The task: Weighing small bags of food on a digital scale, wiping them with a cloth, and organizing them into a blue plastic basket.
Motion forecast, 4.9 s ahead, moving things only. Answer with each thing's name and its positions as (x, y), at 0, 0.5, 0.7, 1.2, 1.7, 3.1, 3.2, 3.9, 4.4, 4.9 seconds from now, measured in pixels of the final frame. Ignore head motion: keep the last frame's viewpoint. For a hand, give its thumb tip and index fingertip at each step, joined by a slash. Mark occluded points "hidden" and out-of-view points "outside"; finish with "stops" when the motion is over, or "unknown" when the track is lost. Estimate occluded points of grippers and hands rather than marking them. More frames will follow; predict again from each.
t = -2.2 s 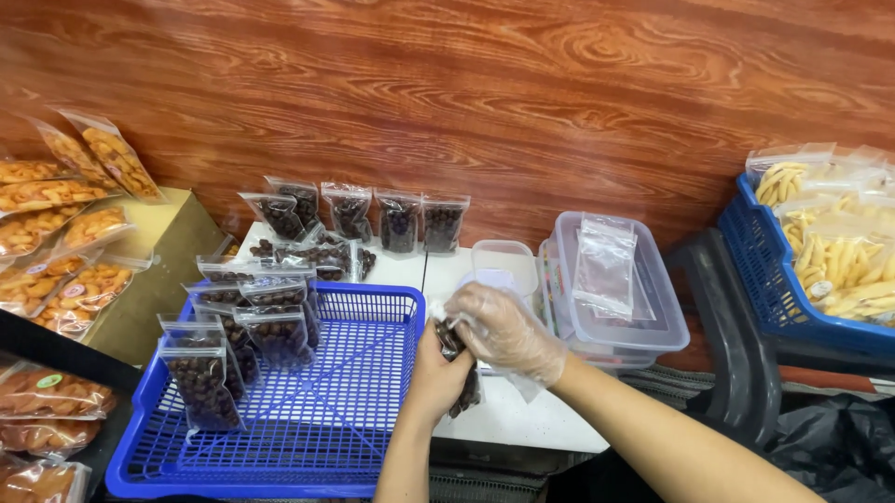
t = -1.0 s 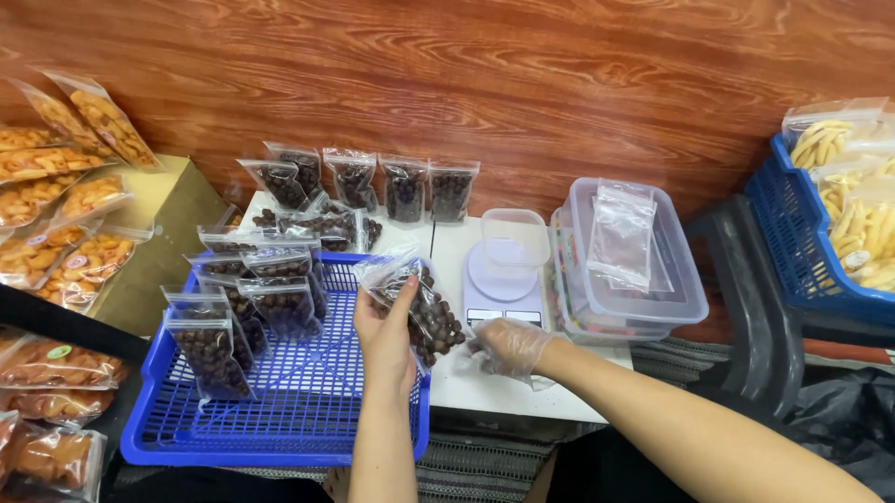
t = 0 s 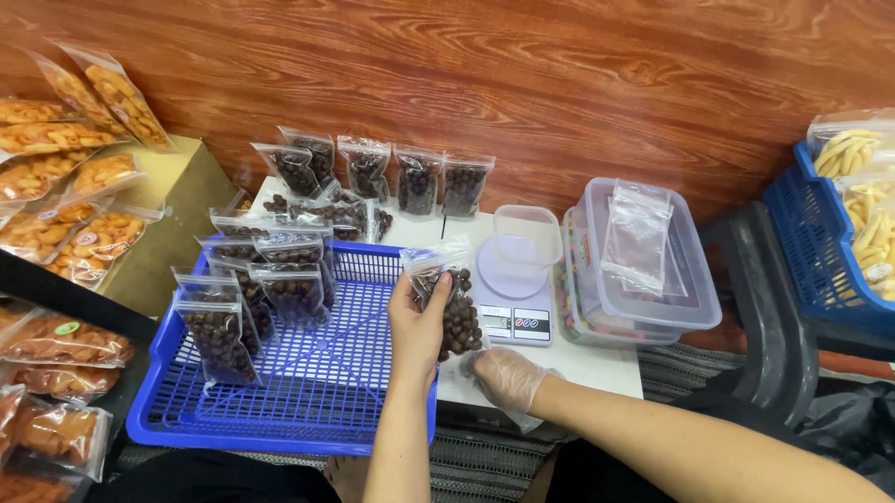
clear zip bag of dark brown balls: (450, 305) (453, 320) (468, 332) (526, 243) (316, 339) (275, 320) (275, 323) (282, 319) stops
left hand: (448, 275)/(438, 262) (425, 275)/(440, 285) (446, 277)/(456, 304) (465, 277)/(470, 297) (589, 348)/(583, 323) (566, 338)/(562, 313) (565, 337)/(561, 312) (555, 333)/(544, 309) (520, 302)/(520, 283) (532, 299)/(531, 277)
right hand: (477, 373)/(474, 374) (502, 283)/(486, 289) (481, 283)/(483, 295) (556, 197)/(551, 214) (332, 330)/(315, 321) (287, 300)/(277, 301) (287, 302)/(279, 307) (307, 292)/(291, 266) (481, 180)/(472, 170) (480, 159)/(479, 165)

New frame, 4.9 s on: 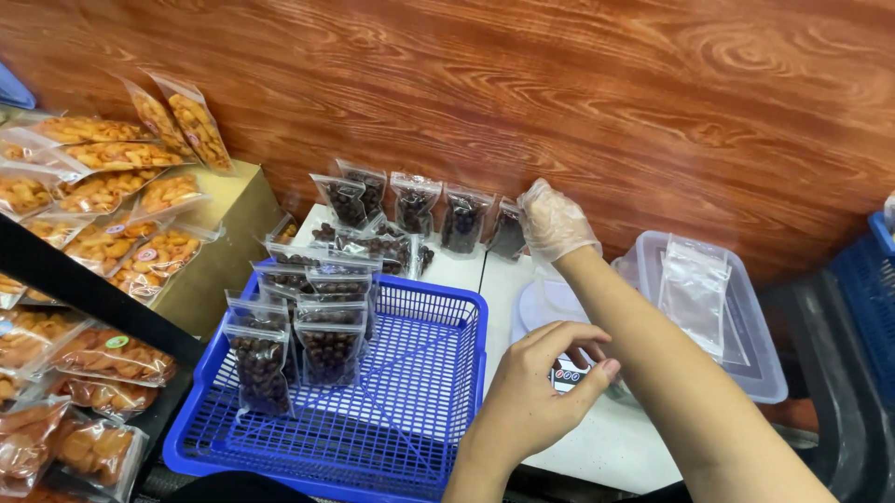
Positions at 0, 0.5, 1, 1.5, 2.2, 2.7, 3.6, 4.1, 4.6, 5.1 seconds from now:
clear zip bag of dark brown balls: (508, 231) (580, 194) (588, 282) (586, 298) (581, 298) (573, 292) (534, 391) (493, 340) (487, 347) (487, 348)
small white cloth: (524, 422) (524, 422) (524, 422) (524, 422) (524, 422) (524, 422) (522, 421) (521, 420) (575, 285) (521, 398)
left hand: (612, 367)/(610, 343) (516, 320)/(509, 306) (550, 335)/(545, 326) (548, 335)/(541, 326) (543, 334)/(535, 326) (553, 337)/(543, 324) (518, 329)/(515, 340) (486, 321)/(482, 296) (474, 325)/(477, 297) (456, 311)/(510, 300)
right hand: (534, 205)/(532, 211) (619, 183)/(621, 187) (617, 273)/(618, 279) (610, 303)/(622, 295) (593, 310)/(604, 302) (585, 298)/(594, 301) (559, 346)/(561, 347) (509, 425)/(515, 408) (565, 305)/(560, 288) (510, 406)/(496, 392)

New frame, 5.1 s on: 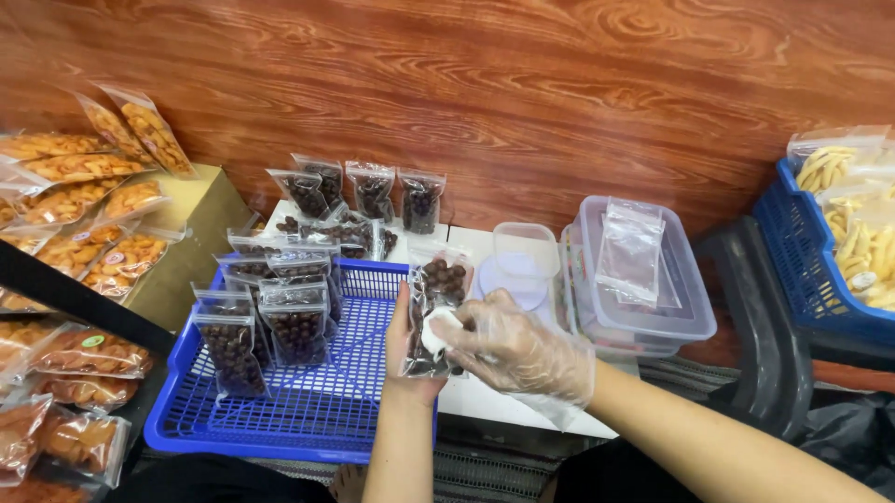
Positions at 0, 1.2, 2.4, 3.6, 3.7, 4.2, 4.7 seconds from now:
clear zip bag of dark brown balls: (435, 307) (452, 339) (448, 336) (447, 340) (452, 336) (458, 324) (479, 326)
small white cloth: (439, 330) (458, 261) (473, 257) (448, 272) (467, 253) (515, 236) (469, 262)
left hand: (401, 274)/(450, 260) (458, 339)/(458, 288) (455, 332)/(453, 266) (437, 288)/(462, 271) (438, 297)/(470, 292) (429, 305)/(456, 263) (461, 286)/(478, 277)
right hand: (447, 348)/(434, 338) (469, 278)/(456, 274) (478, 276)/(475, 275) (455, 293)/(448, 288) (461, 273)/(459, 267) (518, 237)/(511, 228) (480, 283)/(476, 282)

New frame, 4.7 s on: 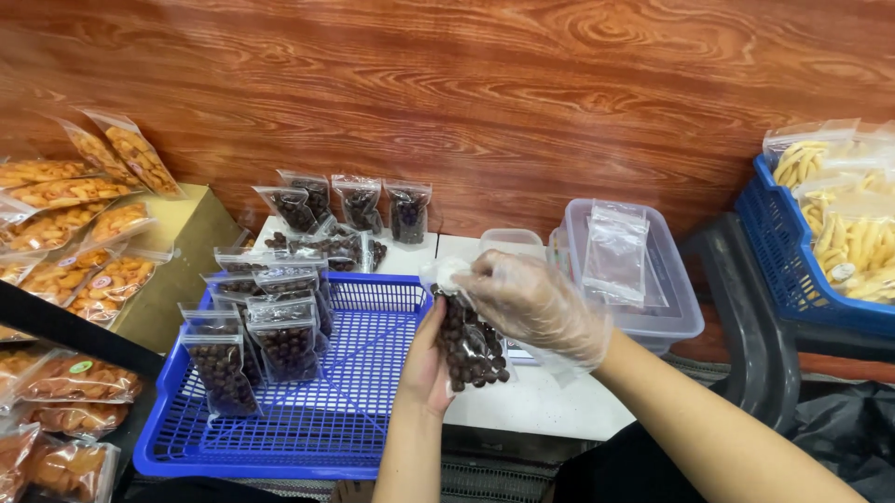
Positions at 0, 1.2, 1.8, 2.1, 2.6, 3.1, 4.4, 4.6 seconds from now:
clear zip bag of dark brown balls: (468, 335) (447, 327) (460, 332) (457, 329) (424, 314) (428, 308) (412, 324) (434, 351)
small white cloth: (450, 274) (446, 268) (459, 260) (460, 260) (433, 330) (422, 345) (483, 398) (483, 398)
left hand: (449, 296)/(465, 286) (448, 313)/(446, 269) (476, 335)/(449, 270) (471, 332)/(443, 265) (421, 317)/(409, 268) (391, 296)/(427, 280) (421, 293)/(418, 293) (469, 303)/(450, 330)
right hand: (465, 293)/(461, 292) (453, 287)/(453, 280) (461, 279)/(455, 277) (454, 296)/(437, 284) (444, 355)/(429, 347) (430, 354)/(422, 361) (460, 342)/(464, 341) (462, 276)/(450, 290)

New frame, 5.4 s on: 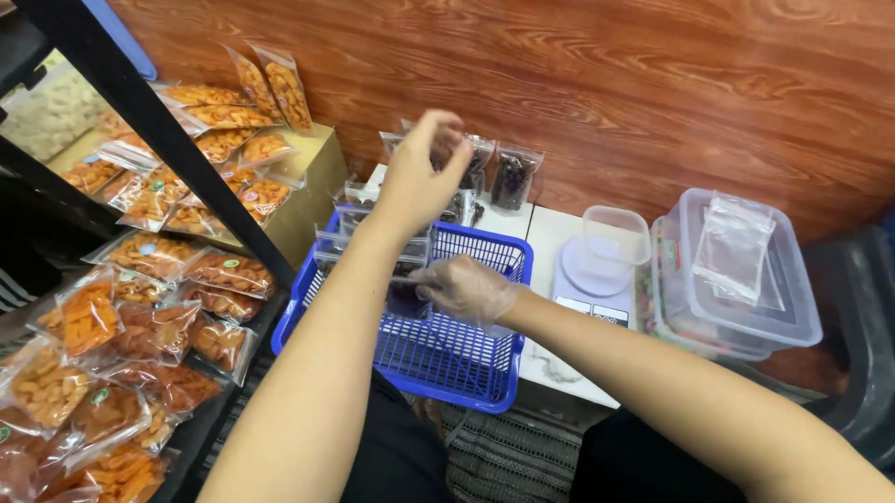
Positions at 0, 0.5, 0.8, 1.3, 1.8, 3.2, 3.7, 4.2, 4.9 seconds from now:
clear zip bag of dark brown balls: (406, 293) (387, 291) (386, 288) (386, 302) (386, 302) (348, 314) stops
clear zip bag of dark brown balls: (515, 177) (515, 177) (515, 177) (515, 177) (515, 177) (515, 177) (515, 177) (507, 176) (536, 164)
left hand: (470, 145)/(461, 126) (465, 180)/(461, 154) (462, 181)/(460, 153) (452, 161)/(447, 141) (459, 166)/(454, 145) (417, 182)/(415, 163) (419, 183)/(417, 162) (407, 165)/(401, 143) (446, 176)/(445, 152)
right hand: (418, 288)/(409, 285) (387, 292)/(399, 292) (393, 275)/(401, 274) (491, 204)/(497, 211) (421, 311)/(430, 305) (336, 319)/(339, 309) (357, 329)/(356, 318) (505, 167)/(511, 168) (546, 145)/(545, 141)

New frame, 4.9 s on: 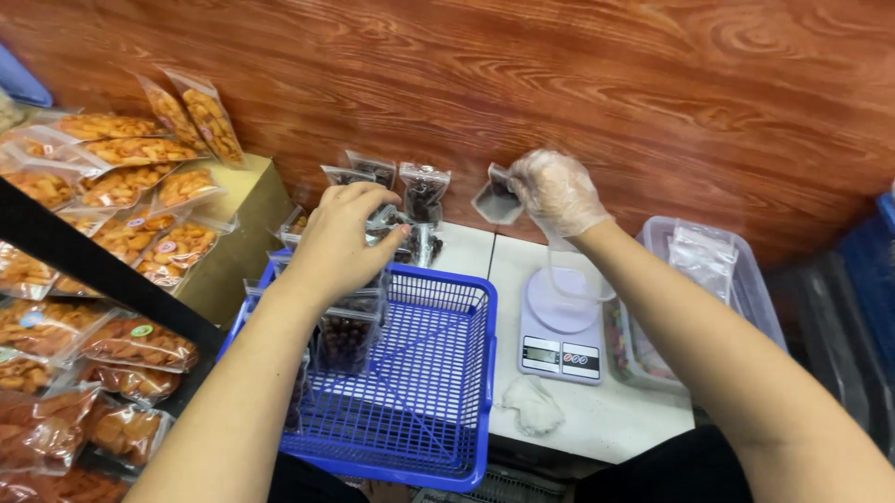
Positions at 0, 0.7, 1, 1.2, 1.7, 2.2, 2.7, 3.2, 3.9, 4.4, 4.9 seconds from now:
clear zip bag of dark brown balls: (499, 196) (594, 277) (595, 282) (593, 282) (593, 282) (605, 241) (489, 265) (487, 329) (491, 397) (491, 408) (511, 425)
small white cloth: (533, 405) (533, 405) (533, 405) (533, 405) (533, 405) (533, 405) (531, 405) (572, 298) (505, 392) (495, 399) (508, 414)
left hand: (401, 229)/(399, 200) (467, 275)/(468, 248) (471, 277)/(471, 248) (470, 274)/(472, 246) (466, 272)/(465, 238) (522, 278)/(511, 218) (522, 258)/(497, 234) (520, 304)/(506, 252) (480, 389)/(510, 376) (485, 386)/(518, 374) (497, 389)/(520, 373)
right hand: (510, 182)/(509, 178) (608, 270)/(611, 265) (625, 283)/(621, 265) (618, 283)/(616, 264) (621, 276)/(619, 257) (628, 239)/(628, 237) (527, 402)/(529, 385) (563, 317)/(565, 310) (516, 402)/(520, 414) (503, 402)/(507, 405) (509, 440)/(522, 443)

